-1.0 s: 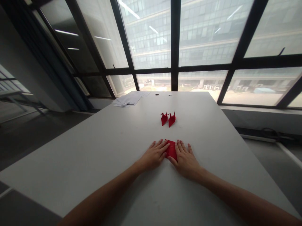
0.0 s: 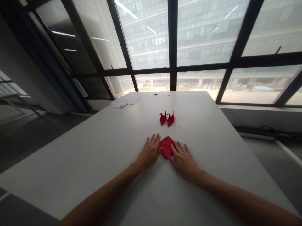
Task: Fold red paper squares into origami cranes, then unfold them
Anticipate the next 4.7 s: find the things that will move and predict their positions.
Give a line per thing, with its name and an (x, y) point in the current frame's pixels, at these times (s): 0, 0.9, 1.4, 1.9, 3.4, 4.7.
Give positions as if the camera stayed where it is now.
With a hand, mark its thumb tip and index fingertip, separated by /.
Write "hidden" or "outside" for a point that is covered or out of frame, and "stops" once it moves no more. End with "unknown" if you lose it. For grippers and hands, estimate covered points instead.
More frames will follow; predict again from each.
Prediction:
left hand: (165, 149)/(163, 137) (169, 157)/(171, 145) (170, 165)/(173, 148) (170, 163)/(174, 148) (161, 147)/(164, 141) (164, 153)/(167, 144)
right hand: (169, 157)/(171, 145) (171, 155)/(171, 146) (172, 154)/(172, 144) (171, 154)/(173, 144) (167, 160)/(165, 158) (178, 145)/(177, 145)

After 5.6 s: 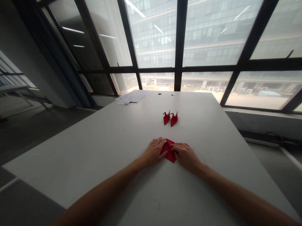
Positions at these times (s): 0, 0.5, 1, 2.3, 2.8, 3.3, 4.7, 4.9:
right hand: (176, 152)/(170, 152) (175, 153)/(170, 153) (179, 147)/(175, 146) (177, 150)/(171, 147) (174, 152)/(166, 151) (174, 152)/(167, 150) (179, 161)/(173, 149) (175, 163)/(170, 150)

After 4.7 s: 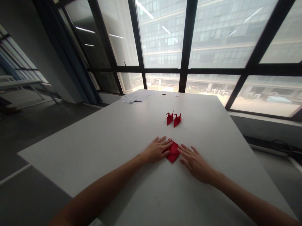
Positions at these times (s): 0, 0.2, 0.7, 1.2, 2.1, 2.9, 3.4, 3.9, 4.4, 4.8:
left hand: (170, 153)/(174, 143) (170, 154)/(174, 143) (171, 154)/(173, 147) (171, 154)/(173, 147) (169, 153)/(174, 144) (166, 144)/(167, 136) (165, 148)/(164, 142) (168, 149)/(168, 144) (168, 145)/(171, 144) (169, 151)/(174, 147)
right hand: (180, 161)/(175, 149) (176, 163)/(171, 150) (174, 167)/(171, 150) stops

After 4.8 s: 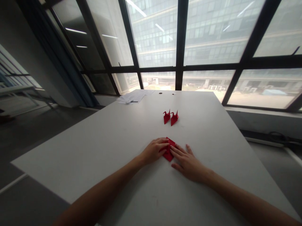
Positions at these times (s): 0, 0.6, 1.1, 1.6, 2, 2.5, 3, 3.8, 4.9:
red folded origami paper: (169, 149) (169, 150) (168, 150) (168, 150) (169, 150) (171, 150) (172, 152) (174, 151) (175, 150)
left hand: (167, 150)/(171, 145) (167, 152)/(172, 143) (162, 150)/(168, 143) (165, 148)/(171, 140) (168, 156)/(171, 141) (166, 149)/(170, 146) (166, 148)/(170, 141) (166, 148)/(167, 145) (168, 155)/(166, 151)
right hand: (172, 164)/(168, 149) (172, 165)/(166, 152) (172, 165)/(166, 153) (172, 165)/(167, 153) (174, 162)/(169, 148) (176, 154)/(174, 152) (182, 148)/(179, 144) (182, 147)/(179, 142) (183, 143)/(182, 143)

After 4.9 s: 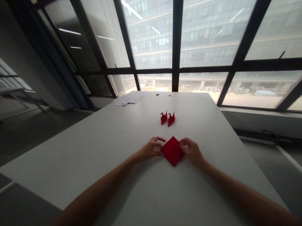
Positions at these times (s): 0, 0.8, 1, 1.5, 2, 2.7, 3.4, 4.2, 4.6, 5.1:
red folded origami paper: (173, 151) (171, 152) (172, 154) (171, 154) (171, 157) (171, 159) (170, 158) (169, 158) (169, 156) (166, 150)
left hand: (165, 156)/(164, 152) (163, 156)/(165, 152) (163, 156)/(164, 154) (164, 154)/(168, 153) (168, 156)/(168, 153) (169, 162)/(172, 147) (166, 157)/(169, 144) (164, 150)/(168, 140) (168, 160)/(171, 144) (163, 151)/(164, 138)
right hand: (180, 144)/(179, 144) (182, 151)/(177, 142) (181, 151)/(176, 144) (179, 152)/(174, 147) (175, 158)/(175, 155) (173, 167)/(169, 151) (174, 166)/(169, 156) (171, 171)/(167, 162) (172, 168)/(165, 159) (171, 168)/(171, 168)

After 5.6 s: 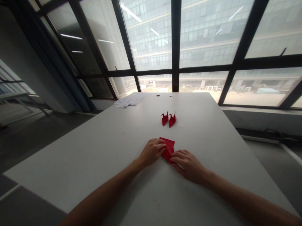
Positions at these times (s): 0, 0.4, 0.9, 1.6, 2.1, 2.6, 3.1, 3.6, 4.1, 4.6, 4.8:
left hand: (165, 148)/(167, 146) (167, 156)/(170, 147) (168, 161)/(174, 152) (164, 153)/(167, 154) (165, 155)/(165, 156) (164, 147)/(163, 148) (163, 144)/(165, 142) (167, 150)/(168, 142) (165, 152)/(165, 143) (164, 150)/(164, 144) (164, 149)/(165, 143)
right hand: (174, 163)/(170, 162) (176, 158)/(173, 154) (178, 156)/(175, 154) (177, 157)/(175, 152) (176, 159)/(175, 153) (179, 150)/(178, 149) (183, 149)/(181, 147) (178, 156)/(174, 152) (181, 151)/(178, 150) stops

